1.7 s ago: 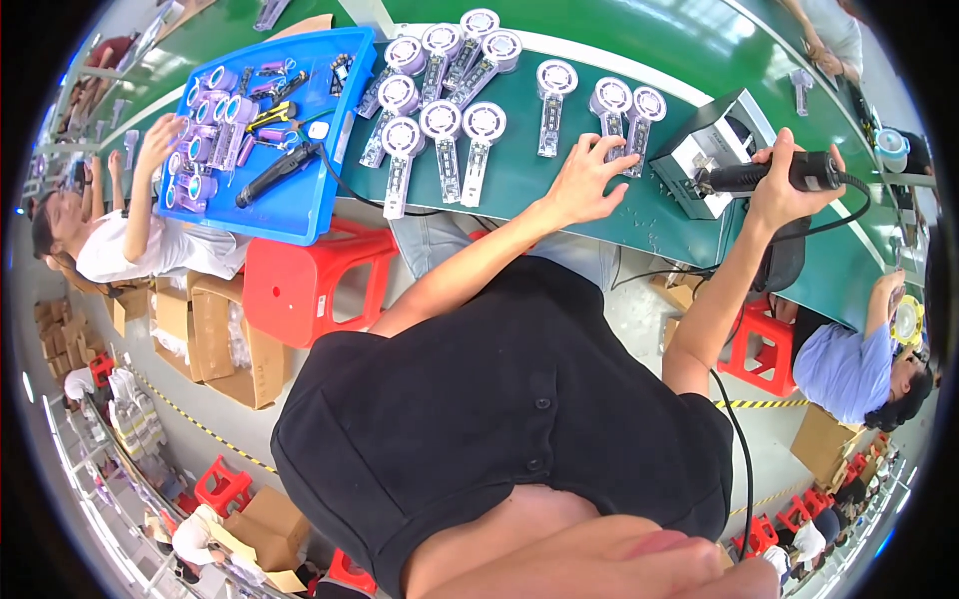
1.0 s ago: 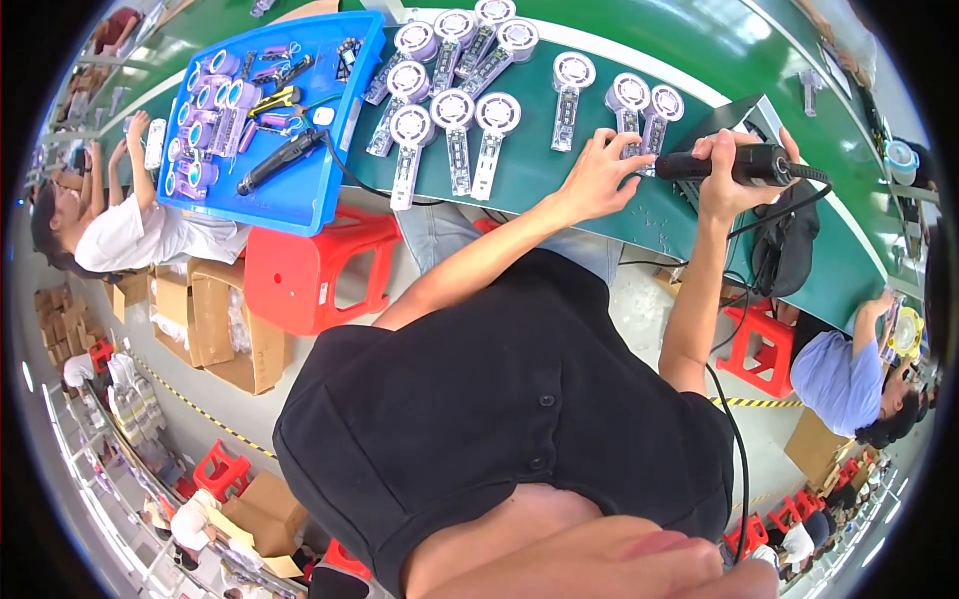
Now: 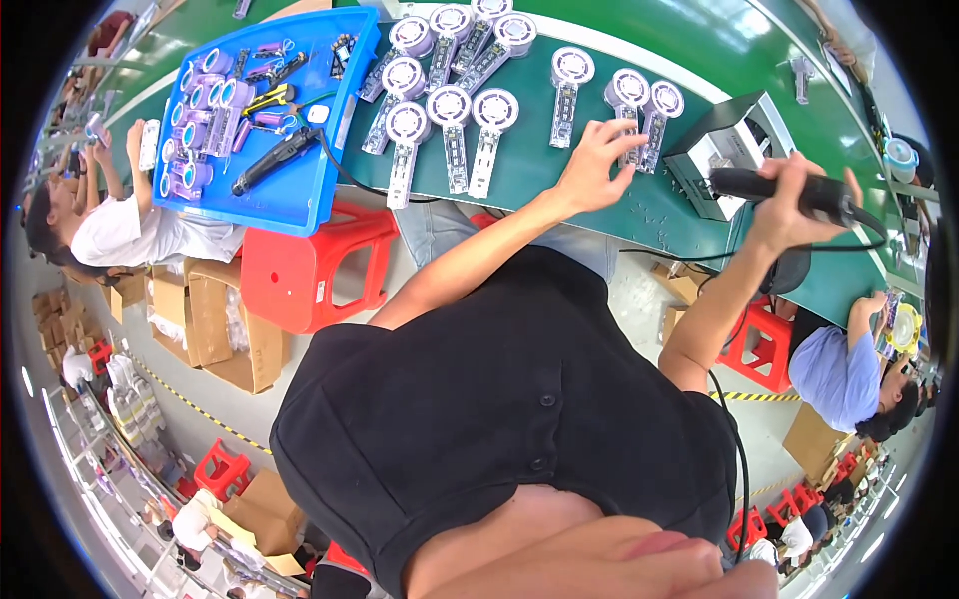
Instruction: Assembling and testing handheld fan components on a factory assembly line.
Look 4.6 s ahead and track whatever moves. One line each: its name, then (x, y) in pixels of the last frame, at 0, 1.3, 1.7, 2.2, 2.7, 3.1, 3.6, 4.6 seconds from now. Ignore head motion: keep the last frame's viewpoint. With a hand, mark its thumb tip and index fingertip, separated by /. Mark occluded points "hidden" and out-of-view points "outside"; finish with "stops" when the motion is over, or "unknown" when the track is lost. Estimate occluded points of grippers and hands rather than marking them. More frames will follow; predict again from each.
black corded electric screwdriver: (782, 192) (722, 160) (807, 212) (825, 243) (787, 182) (808, 208) (782, 178) (752, 182)
left hand: (630, 168)/(647, 143) (636, 158)/(629, 135) stops
right hand: (788, 151)/(839, 169) (724, 123)/(782, 123) (846, 211)/(851, 214) (840, 214)/(878, 247) (806, 144)/(841, 150) (828, 173)/(866, 182) (802, 142)/(838, 148) (772, 150)/(815, 148)

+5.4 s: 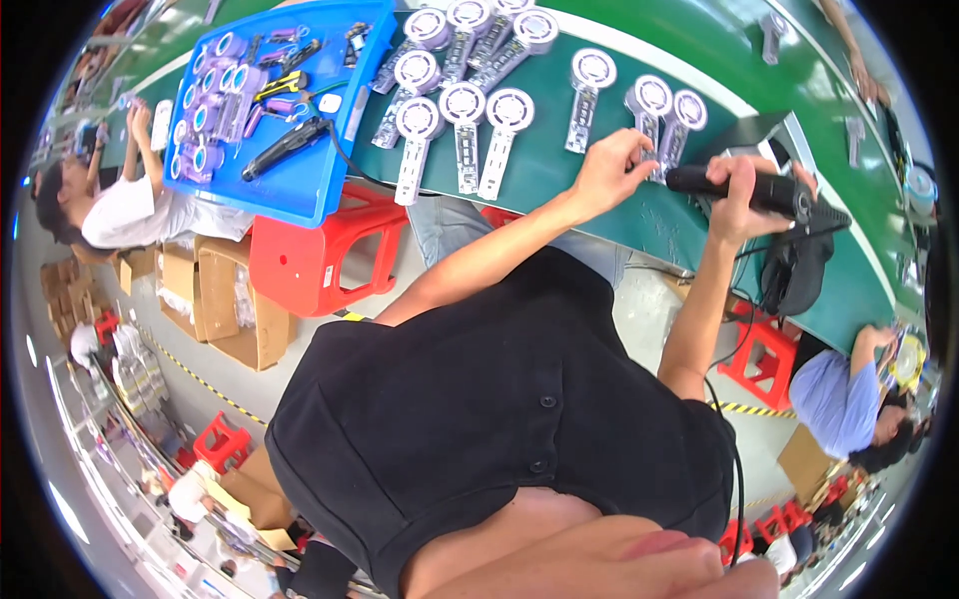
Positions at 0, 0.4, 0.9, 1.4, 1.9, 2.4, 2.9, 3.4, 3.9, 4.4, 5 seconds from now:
black corded electric screwdriver: (734, 187) (735, 197) (739, 189) (814, 239) (816, 225) (775, 215) (735, 188) (711, 184) (715, 177) (720, 209) (756, 246)
lilac handheld fan body: (647, 111) (647, 111) (647, 111) (647, 111) (647, 111) (647, 111) (647, 111) (647, 111) (647, 111) (653, 120) (679, 25)
lilac handheld fan body: (680, 130) (680, 130) (680, 130) (680, 130) (680, 130) (680, 130) (680, 130) (680, 130) (680, 130) (688, 139) (712, 48)
left hand: (655, 169)/(649, 151) (661, 178)/(657, 160) (663, 179)/(659, 161) (653, 167)/(657, 149) (652, 171)/(658, 155) (653, 167)/(660, 153) (650, 167)/(658, 155) (653, 161)/(658, 149) (657, 169)/(664, 154) (671, 172)/(658, 133) (680, 72)/(669, 31)
right hand: (742, 159)/(799, 165) (744, 165)/(788, 166) (753, 155)/(797, 158) (819, 197)/(885, 240) (826, 185)/(882, 215) (790, 178)/(840, 193) (729, 152)/(799, 159) (692, 155)/(752, 153) (709, 147)/(764, 135) (764, 227)/(765, 222) (784, 292)/(802, 288)

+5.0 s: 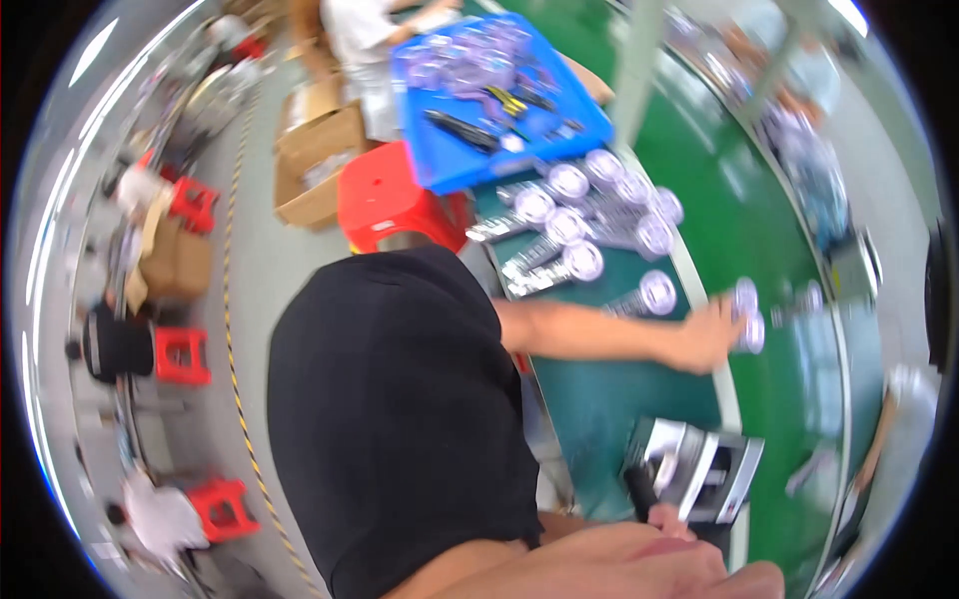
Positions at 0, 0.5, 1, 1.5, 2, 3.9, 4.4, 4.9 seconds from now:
black corded electric screwdriver: (646, 497) (655, 539) (635, 568) (613, 590) hidden (693, 485) (688, 444) (682, 436)
lilac handheld fan body: (737, 301) (771, 299) (774, 306) (774, 306) (774, 306) hidden hidden hidden
lilac handheld fan body: (745, 332) (782, 326) (780, 334) (780, 334) (780, 334) hidden hidden hidden
lilac handheld fan body: (805, 301) (805, 301) (803, 280) (827, 386) (819, 417) (614, 347) (629, 335) (629, 335)
lilac handheld fan body: (814, 469) (814, 469) (814, 469) (814, 469) (825, 449) (641, 386) (649, 388) (649, 388)
left hand: (716, 346)/(736, 311) (745, 325)/(755, 294) (783, 293)/(784, 279) (807, 387)/(815, 370) (795, 440)/(810, 413) (581, 415)/(615, 395) stops
right hand: (636, 548)/(653, 557) (667, 542)/(693, 582) (643, 569)/outside (615, 592)/outside unknown

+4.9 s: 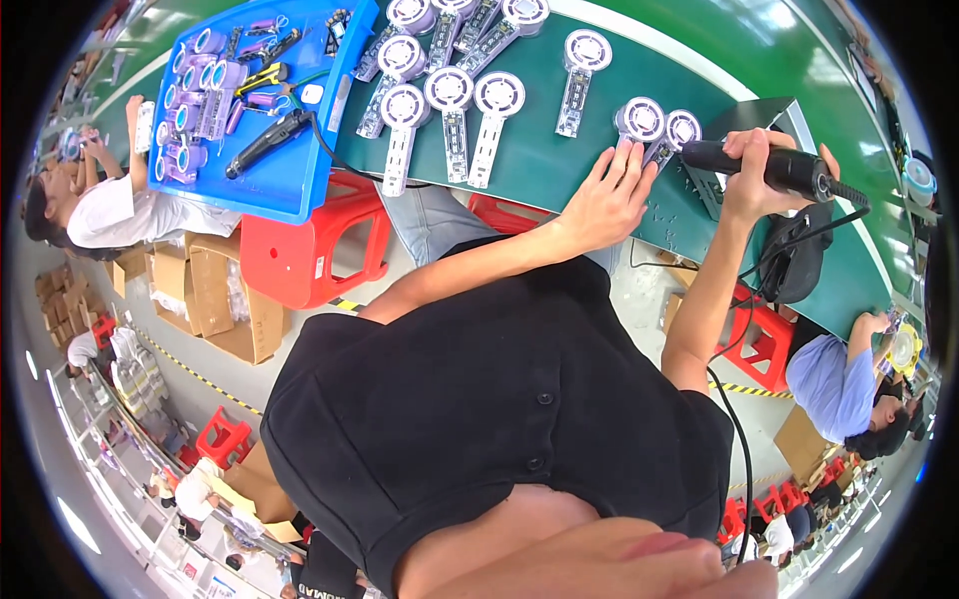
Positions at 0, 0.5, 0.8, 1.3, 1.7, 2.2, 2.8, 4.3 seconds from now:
black corded electric screwdriver: (754, 165) (810, 212) (810, 210) (796, 192) (755, 145) (735, 133) (736, 139) (804, 412)
left hand: (641, 208)/(651, 166) (642, 187)/(653, 151) (643, 185)/(654, 150) (647, 193)/(654, 152) (648, 189)/(656, 151) (643, 186)/(652, 151) (642, 184)/(653, 151) (758, 271)/(764, 270)
right hand: (751, 127)/(817, 144) (831, 178)/(880, 203) (826, 170)/(876, 198) (815, 155)/(860, 170) (755, 100)/(822, 116) (725, 94)/(795, 105) (712, 95)/(784, 107) (828, 421)/(834, 456)

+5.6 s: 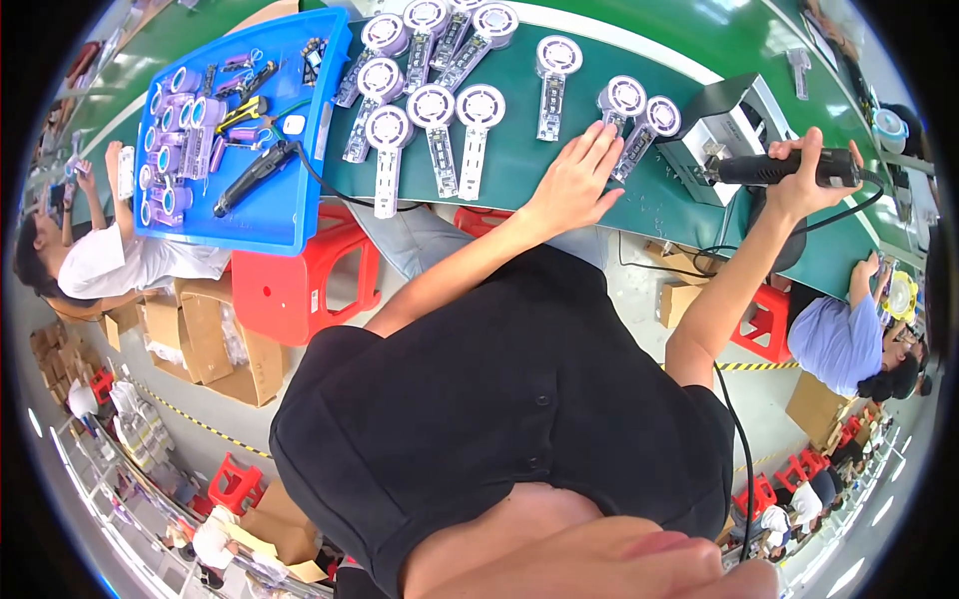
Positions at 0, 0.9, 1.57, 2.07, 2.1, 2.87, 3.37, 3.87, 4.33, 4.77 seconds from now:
black corded electric screwdriver: (785, 169) (704, 107) (698, 115) (698, 108) (696, 106) (691, 99) (700, 108) (790, 172) (781, 169) (708, 102)
right hand: (804, 127)/(841, 141) (699, 69)/(761, 71) (684, 92)/(751, 72) (684, 77)/(741, 63) (684, 75)/(741, 62) (675, 79)/(720, 45) (687, 73)/(738, 59) (802, 132)/(841, 143) (808, 130)/(832, 133) (705, 64)/(756, 53)

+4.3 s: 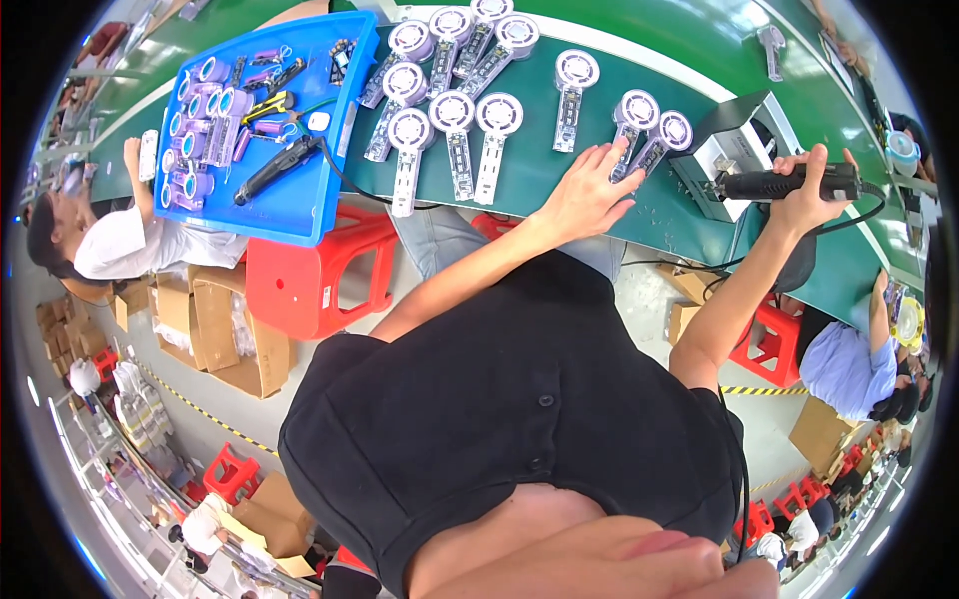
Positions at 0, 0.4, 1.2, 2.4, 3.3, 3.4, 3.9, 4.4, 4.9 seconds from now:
black corded electric screwdriver: (788, 184) (716, 117) (679, 105) (686, 101) (770, 188) (758, 184) (735, 177) (734, 179) (794, 196)
lilac handheld fan body: (631, 126) (631, 126) (631, 126) (630, 120) (635, 107) stops
lilac handheld fan body: (659, 147) (659, 147) (659, 147) (653, 149) (665, 120) stops
left hand: (626, 201)/(644, 168) (626, 196)/(643, 174) (627, 202)/(643, 175) (636, 185)/(642, 165) stops
right hand: (815, 145)/(839, 149) (713, 79)/(762, 68) (649, 72)/(696, 58) (658, 70)/(709, 47) (789, 154)/(832, 165) (776, 154)/(823, 167) (732, 145)/(791, 157) (728, 146)/(790, 158) (808, 151)/(855, 179)

